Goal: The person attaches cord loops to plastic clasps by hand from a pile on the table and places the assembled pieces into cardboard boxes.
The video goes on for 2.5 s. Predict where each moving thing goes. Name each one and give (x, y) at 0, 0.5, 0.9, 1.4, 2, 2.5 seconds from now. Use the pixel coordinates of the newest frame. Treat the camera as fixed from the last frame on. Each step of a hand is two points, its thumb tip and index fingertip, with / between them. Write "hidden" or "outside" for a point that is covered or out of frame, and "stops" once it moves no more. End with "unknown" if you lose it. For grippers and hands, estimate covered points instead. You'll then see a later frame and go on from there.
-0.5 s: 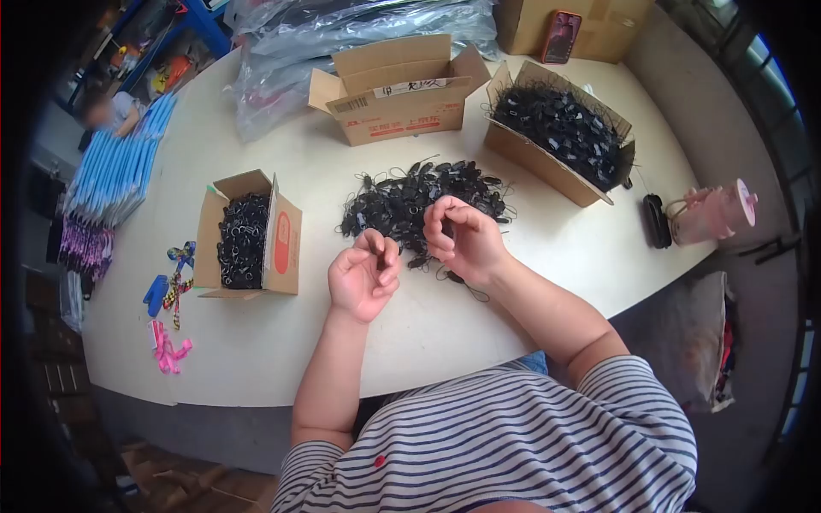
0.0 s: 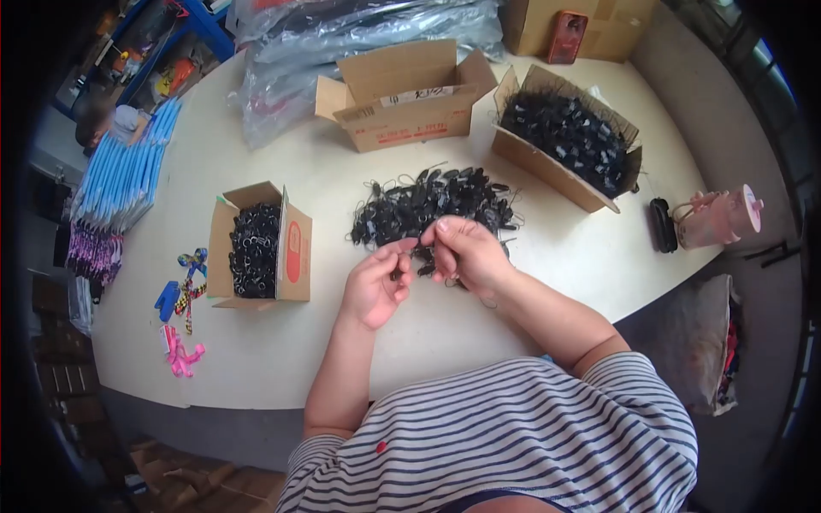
black plastic clasp with cord loop: (443, 254) (440, 255) (428, 255) (431, 266) (425, 260) hidden
left hand: (394, 252)/(410, 242) (427, 274)/(418, 265) (416, 259)/(415, 262) (405, 259)/(408, 258) (413, 263)/(419, 266) (393, 249)/(399, 252)
right hand: (441, 221)/(432, 245) (425, 264)/(427, 258) (424, 261)/(423, 252) (425, 276)/(423, 265) (426, 248)/(424, 254) (436, 233)/(425, 220)

